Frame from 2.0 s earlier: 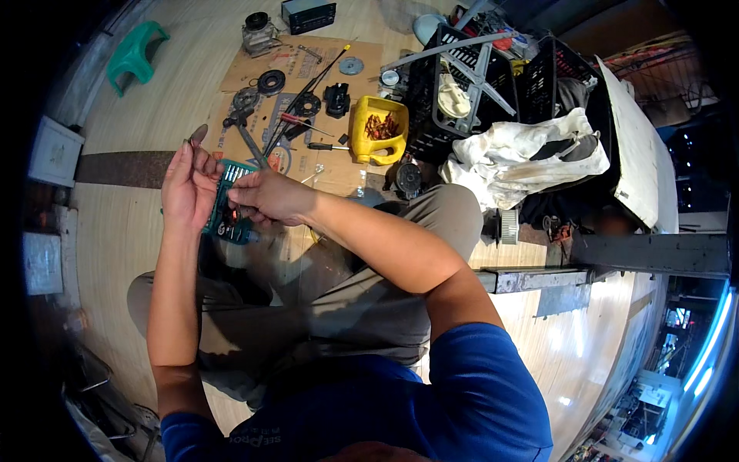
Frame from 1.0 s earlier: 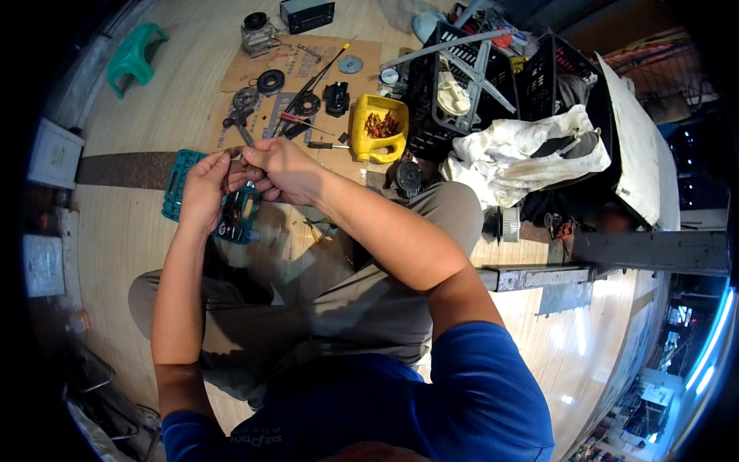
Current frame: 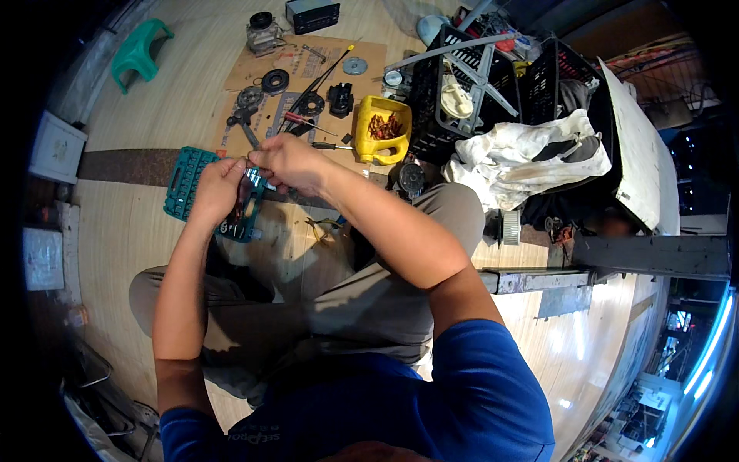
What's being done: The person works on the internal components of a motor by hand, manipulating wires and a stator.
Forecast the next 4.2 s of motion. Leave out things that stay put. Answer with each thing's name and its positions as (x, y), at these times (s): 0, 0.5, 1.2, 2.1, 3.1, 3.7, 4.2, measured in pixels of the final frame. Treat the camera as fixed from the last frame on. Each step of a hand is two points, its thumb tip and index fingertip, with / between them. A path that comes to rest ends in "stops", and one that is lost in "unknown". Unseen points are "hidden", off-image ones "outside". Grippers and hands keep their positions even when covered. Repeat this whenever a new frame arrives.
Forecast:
bundle of copper wire: (247, 162) (211, 161) (247, 161) (228, 172) (215, 147) (244, 159) (213, 148)
left hand: (246, 165)/(247, 179) (198, 140)/(218, 128) (246, 167)/(244, 174) (209, 161)/(224, 173) (203, 141)/(223, 139) (238, 152)/(252, 155) (197, 139)/(221, 132)
right hand: (249, 158)/(253, 171) (235, 189)/(235, 201) (259, 159)/(266, 168) (239, 180)/(253, 194) (244, 180)/(254, 192) (255, 164)/(253, 174) (246, 191)/(248, 199)

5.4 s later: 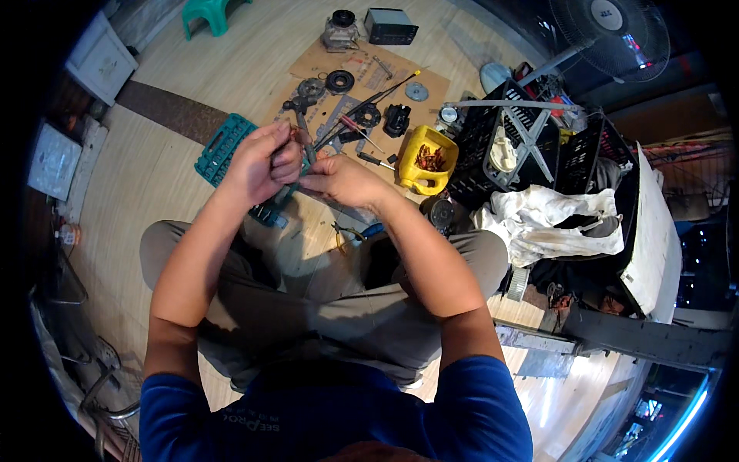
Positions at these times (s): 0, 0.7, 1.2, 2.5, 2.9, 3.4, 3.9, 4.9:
bundle of copper wire: (294, 136) (294, 145) (309, 171) (321, 163) (290, 143) (318, 166) (294, 141) (287, 137)
left hand: (284, 123)/(304, 139) (291, 123)/(309, 127) (306, 173)/(297, 189) (320, 169)/(316, 185) (280, 122)/(301, 122) (315, 167)/(309, 185) (284, 120)/(308, 122) (281, 118)/(300, 119)
right hand: (300, 184)/(308, 192) (293, 180)/(289, 188) (313, 169)/(320, 181) (324, 156)/(329, 168) (295, 166)/(293, 177) (319, 165)/(322, 175) (296, 175)/(295, 187) (297, 169)/(291, 178)

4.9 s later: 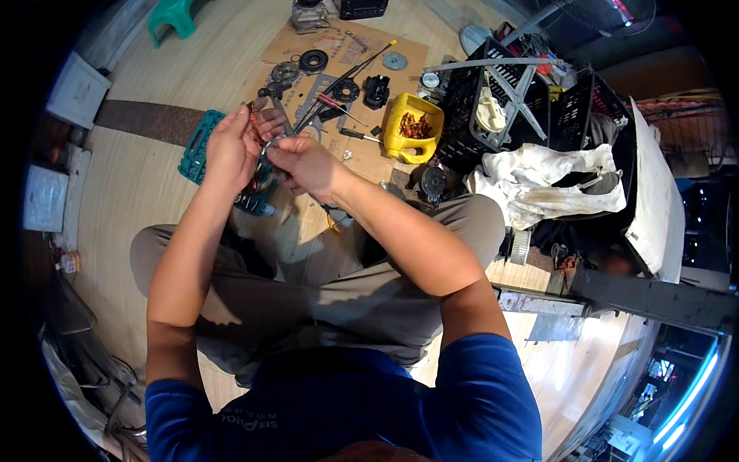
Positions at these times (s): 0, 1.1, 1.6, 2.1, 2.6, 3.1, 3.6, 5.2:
bundle of copper wire: (254, 122) (255, 123) (288, 139) (279, 119) (268, 122) (253, 122) (269, 129) (276, 157)
left hand: (246, 105)/(267, 102) (240, 102)/(267, 101) (287, 135)/(290, 155) (273, 113)/(284, 126) (240, 96)/(260, 104) (246, 101)/(262, 107) (265, 118)/(276, 127) (269, 125)/(282, 142)
right hand: (268, 153)/(264, 163) (269, 159)/(270, 170) (294, 133)/(299, 143) (283, 125)/(285, 133) (266, 151)/(266, 157) (271, 163)/(272, 136) (265, 160)/(267, 129) (279, 143)/(278, 140)

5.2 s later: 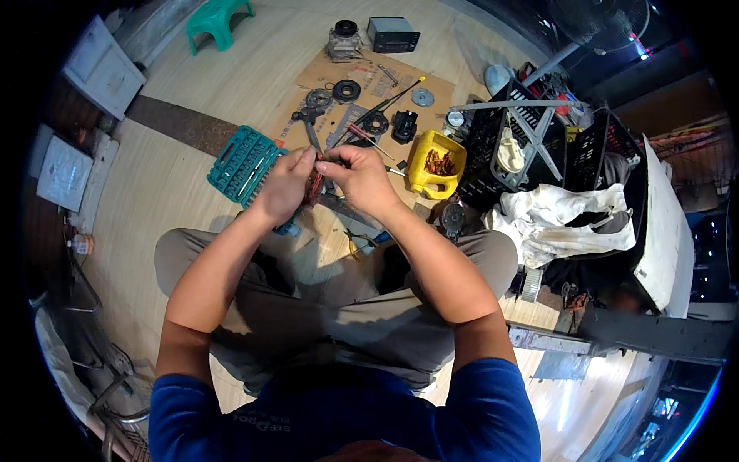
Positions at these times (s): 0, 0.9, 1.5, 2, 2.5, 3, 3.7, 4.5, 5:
bundle of copper wire: (315, 180) (316, 176) (319, 174) (328, 170) (330, 167) (323, 179) (342, 158) stops
left hand: (311, 150)/(321, 167) (330, 194)/(323, 127) (338, 188)/(330, 126) (330, 180)/(327, 181) (333, 172)/(334, 186) (323, 167)/(334, 178) (333, 175)/(328, 179) (338, 189)/(331, 200) (337, 180)/(336, 199)
right hand: (320, 167)/(318, 164) (320, 178)/(314, 170) (322, 165)/(317, 168) (331, 154)/(323, 156) (332, 149)/(328, 159) (337, 144)/(335, 154) (345, 135)/(342, 150) (351, 143)/(344, 148) (351, 139)/(347, 149)

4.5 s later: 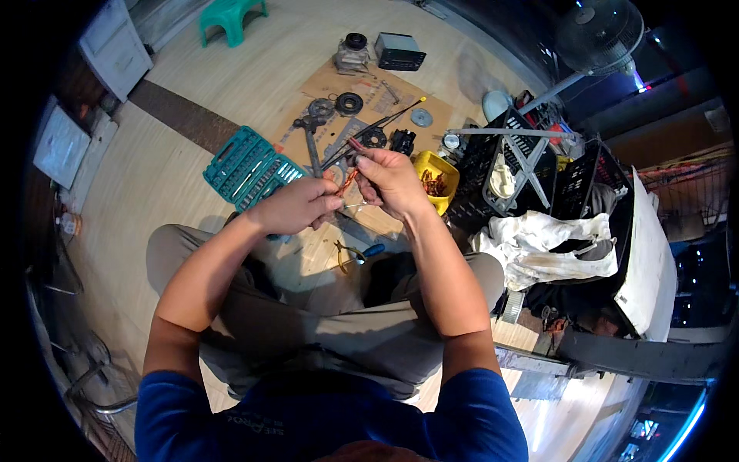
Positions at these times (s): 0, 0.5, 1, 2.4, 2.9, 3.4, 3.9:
bundle of copper wire: (352, 171) (350, 168) (351, 168) (350, 163) (308, 136) (318, 146) (317, 161)
left hand: (341, 201)/(332, 211) (340, 192)/(336, 210) (339, 187)/(332, 203) (341, 187)/(340, 202) (313, 146)/(330, 149) (322, 158)/(341, 161) (310, 145)/(324, 146)
right hand: (358, 158)/(350, 162) (358, 154)/(353, 163) (358, 152)/(353, 159) (338, 169)/(337, 179) (355, 153)/(346, 154) (328, 173)/(323, 177) (322, 182)/(318, 188)

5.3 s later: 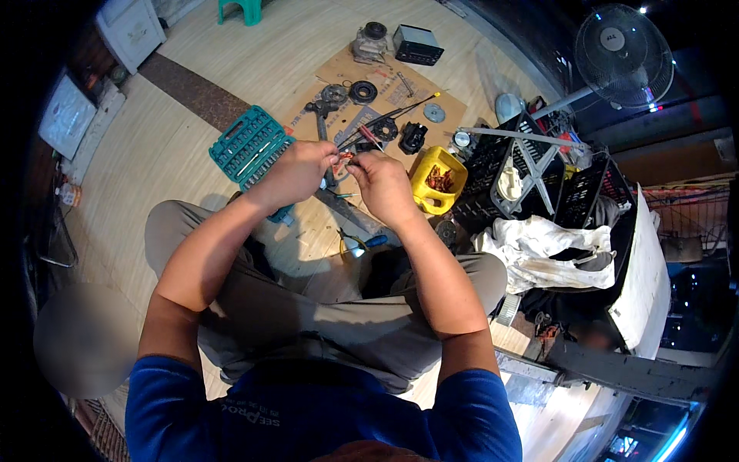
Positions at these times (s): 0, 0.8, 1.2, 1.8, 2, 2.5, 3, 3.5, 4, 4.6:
left hand: (334, 158)/(333, 160) (332, 153)/(335, 159) (329, 165)/(335, 153) (331, 162)/(331, 165) (336, 163)/(333, 158) (334, 167)/(332, 165) (335, 162)/(336, 177) (339, 166)/(336, 169) stops
right hand: (352, 169)/(355, 163) (349, 155)/(344, 161) (349, 150)/(345, 164) (343, 154)/(343, 161) (346, 156)/(342, 164) (351, 150)/(348, 160) (357, 148)/(347, 155) (359, 147)/(351, 158) (351, 152)/(345, 160) (353, 152)/(348, 160)

